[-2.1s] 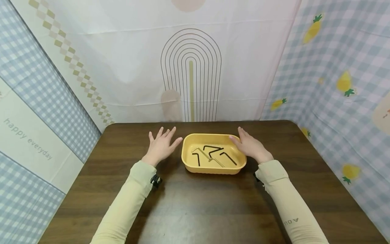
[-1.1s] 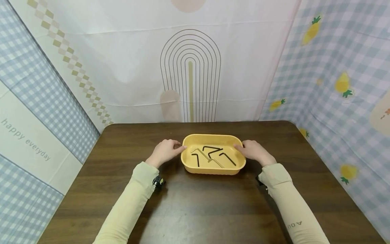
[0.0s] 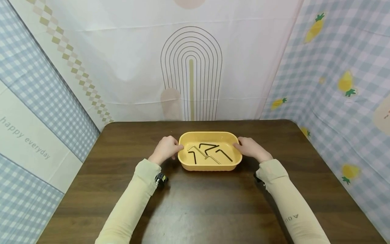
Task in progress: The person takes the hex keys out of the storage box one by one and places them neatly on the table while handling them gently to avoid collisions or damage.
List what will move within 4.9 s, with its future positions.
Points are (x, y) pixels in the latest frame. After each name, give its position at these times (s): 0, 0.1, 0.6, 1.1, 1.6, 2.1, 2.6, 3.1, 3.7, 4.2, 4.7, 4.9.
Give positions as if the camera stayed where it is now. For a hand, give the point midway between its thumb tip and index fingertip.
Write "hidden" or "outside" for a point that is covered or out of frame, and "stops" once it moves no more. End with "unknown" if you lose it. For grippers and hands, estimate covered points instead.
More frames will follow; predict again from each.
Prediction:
right hand: (236, 145) (236, 144) (237, 137) (230, 136) (225, 143) (224, 148) (223, 150) stops

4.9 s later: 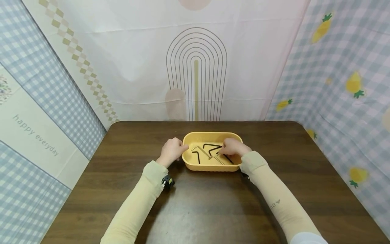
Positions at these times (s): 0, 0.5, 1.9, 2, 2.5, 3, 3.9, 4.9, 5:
black hex key: (227, 157) (228, 154) (219, 156) (218, 156) (211, 163) (205, 179) (204, 189) (206, 192) (205, 192)
right hand: (225, 152) (225, 149) (217, 147) (216, 148) (209, 157) (202, 170) (202, 179) (205, 184) (205, 184)

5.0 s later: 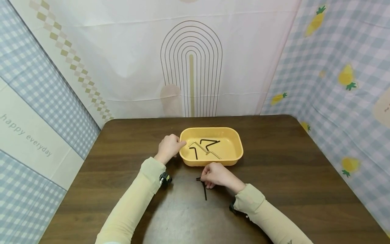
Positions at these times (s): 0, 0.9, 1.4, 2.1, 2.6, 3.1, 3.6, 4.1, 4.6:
right hand: (204, 179) (204, 180) (204, 180) (204, 178) (210, 165) (218, 144) (216, 142) (217, 147) (217, 151)

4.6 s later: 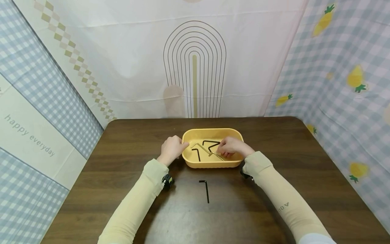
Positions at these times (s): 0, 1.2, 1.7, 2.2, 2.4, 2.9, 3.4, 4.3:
silver hex key: (217, 155) (216, 158) (216, 158) (217, 157) (218, 156) (220, 155) (223, 152) (227, 147)
right hand: (220, 153) (217, 158) (218, 157) (219, 157) (220, 157) (220, 155) (221, 149) (224, 142)

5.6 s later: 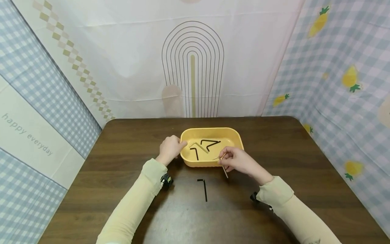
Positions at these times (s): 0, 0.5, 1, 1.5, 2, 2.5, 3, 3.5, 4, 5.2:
silver hex key: (222, 167) (222, 176) (221, 179) (220, 183) stops
right hand: (221, 160) (219, 169) (219, 174) (218, 177) (218, 179) (220, 179) (220, 179) (219, 179) (218, 179) (222, 154)

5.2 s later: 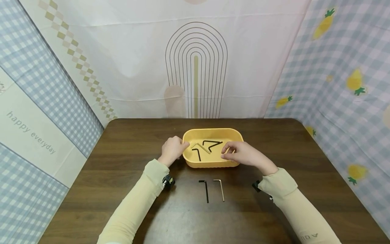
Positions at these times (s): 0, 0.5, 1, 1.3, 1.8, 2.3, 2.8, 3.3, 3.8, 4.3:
right hand: (224, 156) (216, 148) (214, 145) (215, 146) (215, 143) (214, 146) (213, 146) (213, 146) (213, 148) (213, 150)

